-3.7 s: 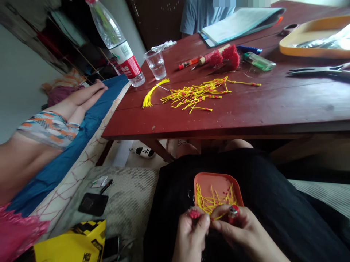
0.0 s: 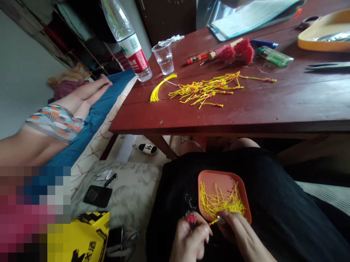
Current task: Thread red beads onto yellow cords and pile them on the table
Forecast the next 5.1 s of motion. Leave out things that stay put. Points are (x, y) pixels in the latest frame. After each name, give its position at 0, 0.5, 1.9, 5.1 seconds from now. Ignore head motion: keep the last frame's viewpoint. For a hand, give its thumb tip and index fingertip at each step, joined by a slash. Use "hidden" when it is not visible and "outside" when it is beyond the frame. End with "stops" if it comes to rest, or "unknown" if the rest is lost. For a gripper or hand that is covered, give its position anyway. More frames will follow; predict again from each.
bundle of red beads on threading wires: (191, 218) (191, 218) (191, 217) (211, 98)
short yellow cord: (214, 222) (214, 223) (213, 222) (220, 94)
left hand: (209, 223)/(206, 235) (210, 223)/(207, 235) (210, 223)/(206, 234) (206, 96)/(213, 93)

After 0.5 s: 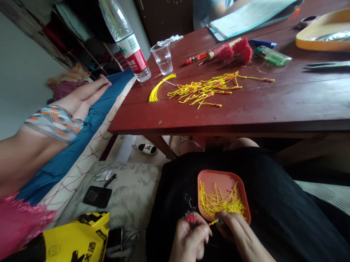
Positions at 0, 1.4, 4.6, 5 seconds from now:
bundle of red beads on threading wires: (191, 218) (191, 217) (210, 98) (198, 184)
short yellow cord: (213, 223) (213, 222) (218, 94) hidden
left hand: (209, 223)/(206, 235) (210, 223)/(206, 234) (205, 96)/(212, 93) (199, 190)/(207, 195)

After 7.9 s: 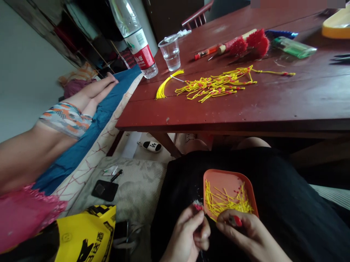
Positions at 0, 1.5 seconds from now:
red lighter: (236, 221) (230, 214)
right hand: (216, 225)/(220, 236) (210, 219)/(221, 231)

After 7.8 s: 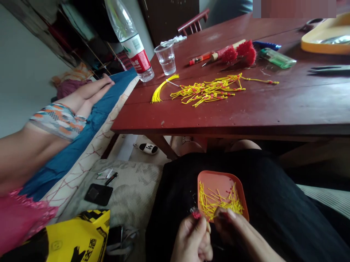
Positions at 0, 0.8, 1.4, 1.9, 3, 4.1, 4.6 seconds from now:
red lighter: (224, 215) (218, 216) (217, 217) (217, 217) (216, 217) hidden hidden
bundle of red beads on threading wires: (196, 215) (196, 214) (196, 215) (196, 215) (196, 214) hidden (183, 182)
short yellow cord: (211, 219) (210, 218) (210, 218) (210, 218) (210, 218) hidden (196, 191)

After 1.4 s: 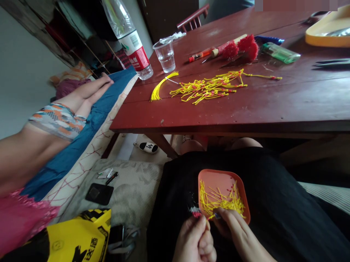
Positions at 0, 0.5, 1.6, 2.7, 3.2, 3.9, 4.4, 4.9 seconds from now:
red lighter: (218, 215) (217, 215) (217, 216) hidden hidden (251, 189) (225, 191) (227, 192)
bundle of red beads on threading wires: (196, 214) (196, 214) (197, 214) hidden (183, 181) (182, 119) (195, 196) (193, 198)
short yellow cord: (211, 217) (211, 217) (211, 217) hidden (196, 191) (209, 108) stops

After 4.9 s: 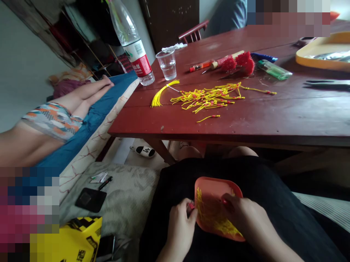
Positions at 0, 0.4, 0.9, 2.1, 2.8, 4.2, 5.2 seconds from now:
red lighter: (225, 202) (233, 221) (225, 229) (220, 237) (219, 240) (234, 229) outside
bundle of red beads on threading wires: (191, 207) (198, 211) (197, 219) (192, 219) (192, 219) (197, 224) outside
short yellow cord: hidden (213, 225) (213, 237) (208, 227) (210, 232) (217, 231) hidden
left hand: (197, 208)/(200, 211) (200, 214)/(204, 213) (200, 222)/(200, 224) (198, 224)/(199, 225) (199, 223)/(200, 231) (203, 226)/(205, 231) outside
right hand: (227, 201)/(224, 207) (221, 232)/(224, 238) (216, 243)/(222, 247) (214, 240)/(215, 246) (222, 230)/(216, 237) (216, 239)/(227, 251) outside

